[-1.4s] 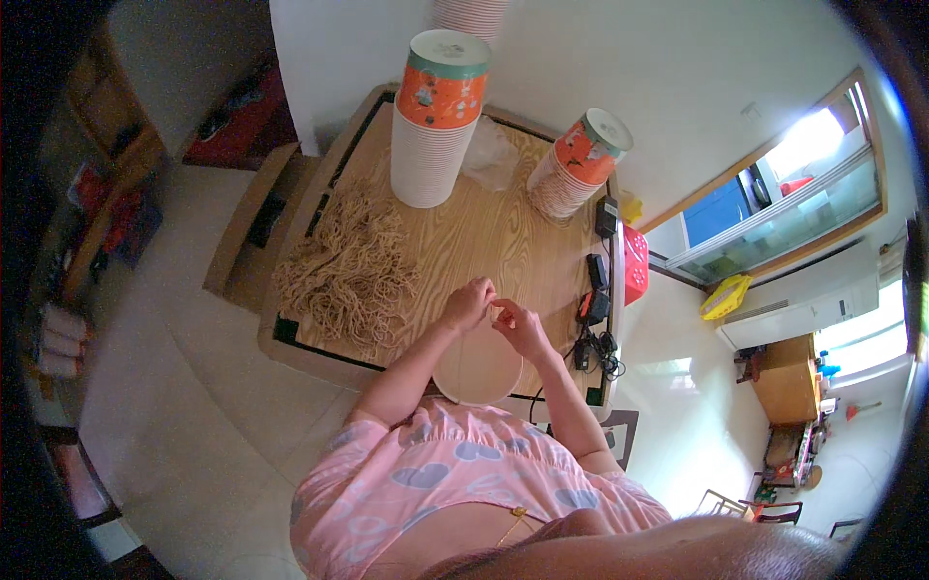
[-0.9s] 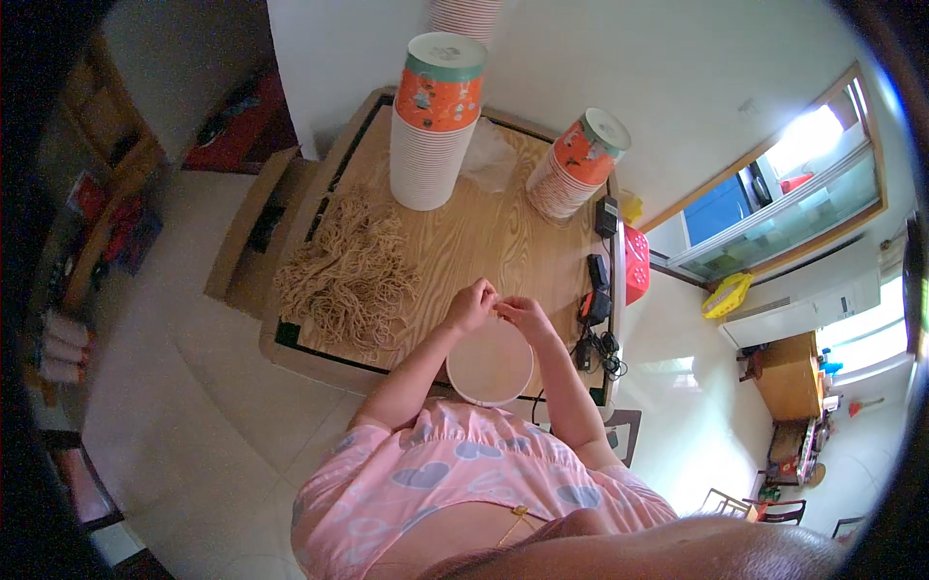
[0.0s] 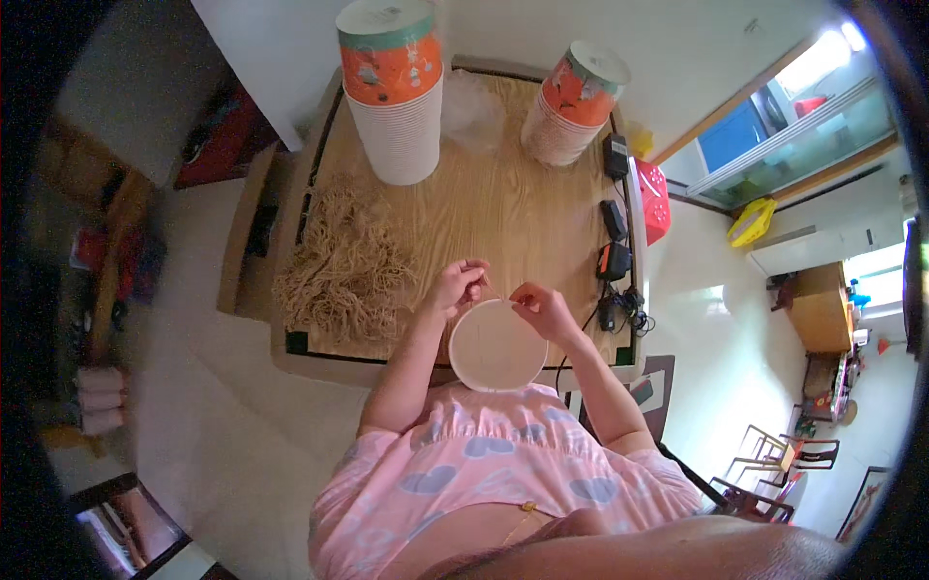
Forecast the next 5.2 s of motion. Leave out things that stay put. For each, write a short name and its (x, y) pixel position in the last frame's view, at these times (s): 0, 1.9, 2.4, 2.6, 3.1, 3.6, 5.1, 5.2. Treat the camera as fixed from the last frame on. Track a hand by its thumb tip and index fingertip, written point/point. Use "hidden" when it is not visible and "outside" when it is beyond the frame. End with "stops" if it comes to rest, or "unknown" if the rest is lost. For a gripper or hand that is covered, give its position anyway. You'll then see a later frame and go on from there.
orange paper bucket with green band: (498, 345) (500, 342) (498, 329) (500, 331) (495, 325) (503, 341) (511, 336) (517, 323)
piece of tan twine: (486, 294) (507, 314) (504, 282) (497, 287) (500, 285) (491, 297) (488, 292) (500, 286)
left hand: (481, 271)/(484, 270) (497, 300)/(491, 299) (485, 280)/(480, 274) (477, 288)/(474, 283) (496, 285)/(482, 261) (467, 318)/(470, 310) (483, 308)/(474, 293) (482, 306)/(475, 289)
right hand: (516, 309)/(517, 302) (516, 317)/(518, 307) (531, 298)/(533, 286) (537, 309)/(542, 290) (516, 282)/(517, 278) (523, 276)/(520, 280) (515, 305)/(514, 305) (542, 296)/(540, 291)

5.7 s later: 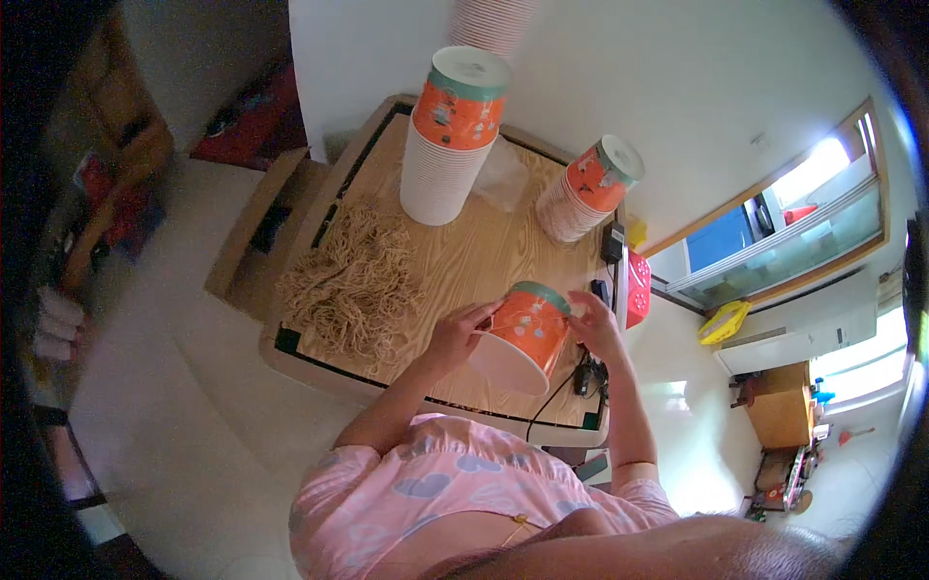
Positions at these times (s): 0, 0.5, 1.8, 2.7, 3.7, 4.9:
orange paper bucket with green band: (523, 336) (654, 171) (622, 163) (614, 170) (608, 173) (606, 171)
left hand: (481, 331)/(498, 303) (480, 328)/(476, 299) (477, 331)/(476, 314) unknown
right hand: (566, 318)/(572, 301) (701, 201)/(705, 187) (656, 178)/(658, 167) (644, 188)/(645, 178) (631, 206)/(636, 176) (501, 141)/(500, 146)

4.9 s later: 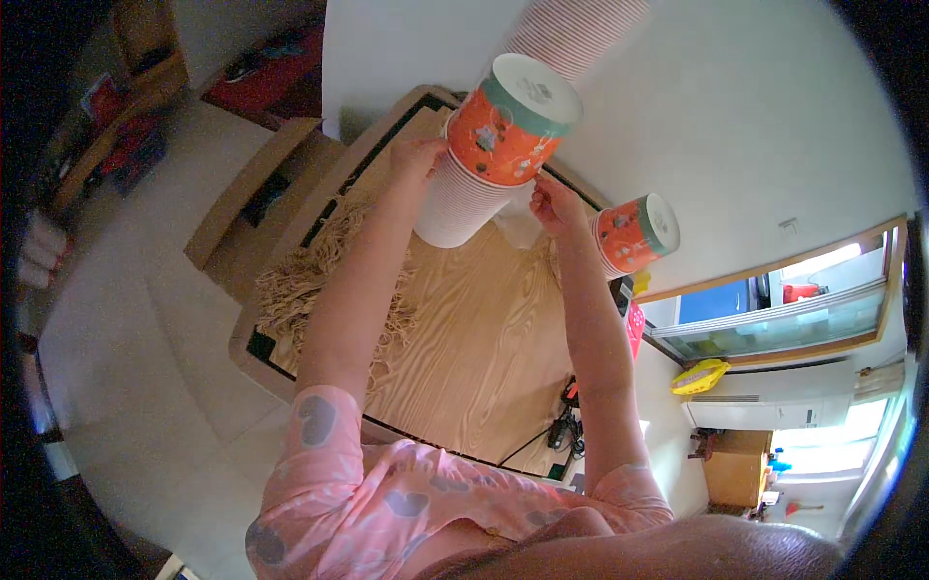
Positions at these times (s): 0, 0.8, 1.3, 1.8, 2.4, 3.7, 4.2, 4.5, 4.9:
orange paper bucket with green band: (511, 120) (474, 303) (474, 368) (476, 381) stops
piece of tan twine: hidden hidden hidden (361, 283) (423, 419) (490, 414) (494, 410) stops
left hand: (445, 144)/(442, 146) (420, 208)/(418, 201) (362, 294)/(354, 289) (351, 291)/(351, 295) (421, 424)/(421, 417) (496, 418)/(496, 398) (491, 410)/(488, 405) (492, 420)/(492, 417) (495, 414)/(494, 410)
right hand: (538, 175)/(536, 181) (563, 310)/(562, 298) (514, 408)/(510, 404) (505, 413)/(502, 405) (432, 416)/(422, 425) (495, 415)/(492, 415) (517, 421)/(529, 409) (505, 429)/(509, 422) (511, 421)/(514, 419)

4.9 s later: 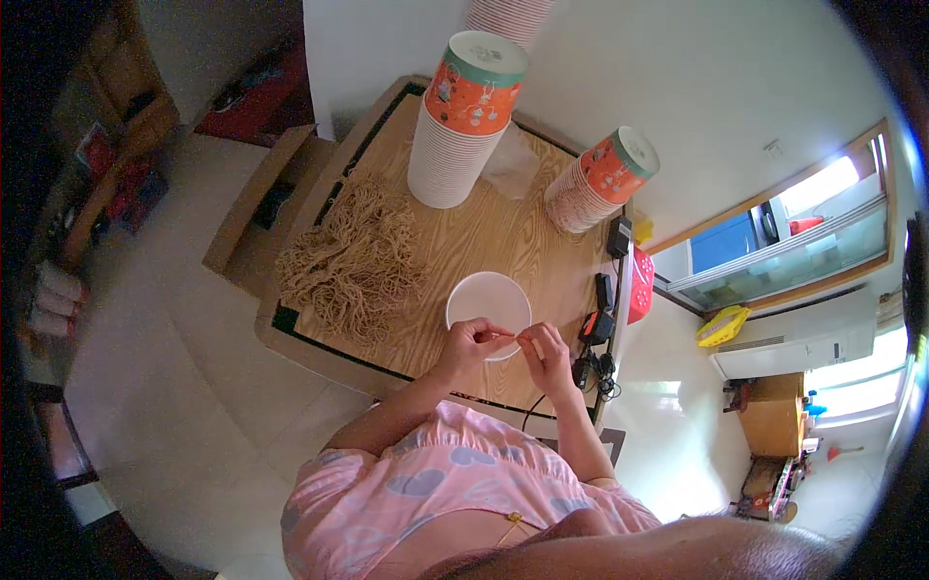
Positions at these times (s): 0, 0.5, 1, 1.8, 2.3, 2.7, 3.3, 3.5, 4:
orange paper bucket with green band: (488, 313) (488, 313) (488, 313) (488, 313) (488, 313) (487, 317) (470, 335) stops
piece of tan twine: (512, 336) (517, 338) (518, 339) (519, 338) (517, 321) (520, 312) (509, 327) stops
left hand: (508, 339)/(507, 336) (515, 341)/(512, 337) (512, 338)/(512, 336) (515, 343)/(514, 339) (510, 324)/(506, 323) (516, 309)/(511, 310) (501, 322)/(494, 322) stops
right hand: (523, 342)/(526, 339) (526, 339)/(528, 341) (523, 345)/(526, 332) (525, 343)/(528, 342) (523, 325)/(524, 323) (528, 316)/(528, 303) (516, 331)/(514, 319) (516, 331)/(514, 320) (517, 322)/(510, 317)

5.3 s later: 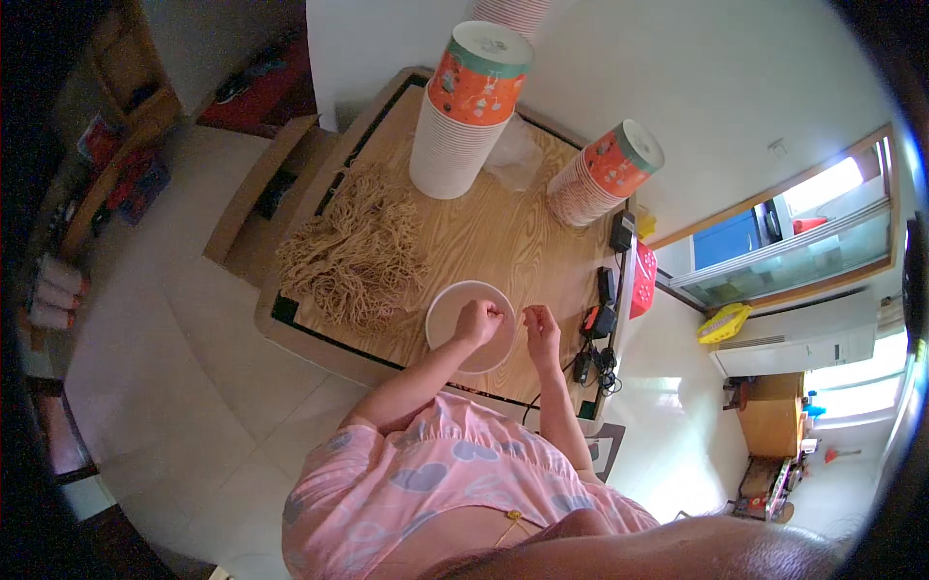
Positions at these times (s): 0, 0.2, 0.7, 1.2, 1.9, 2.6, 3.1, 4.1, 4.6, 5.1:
orange paper bucket with green band: (470, 326) (470, 326) (470, 327) (470, 326) (469, 326) (498, 363) (488, 364) stops
right hand: (528, 313)/(528, 313) (526, 315)/(525, 314) (519, 317)/(513, 311) (516, 315)/(510, 314) (518, 314)/(513, 313) (523, 314)/(522, 312) (516, 319)/(520, 315) (511, 319)/(516, 317) stops

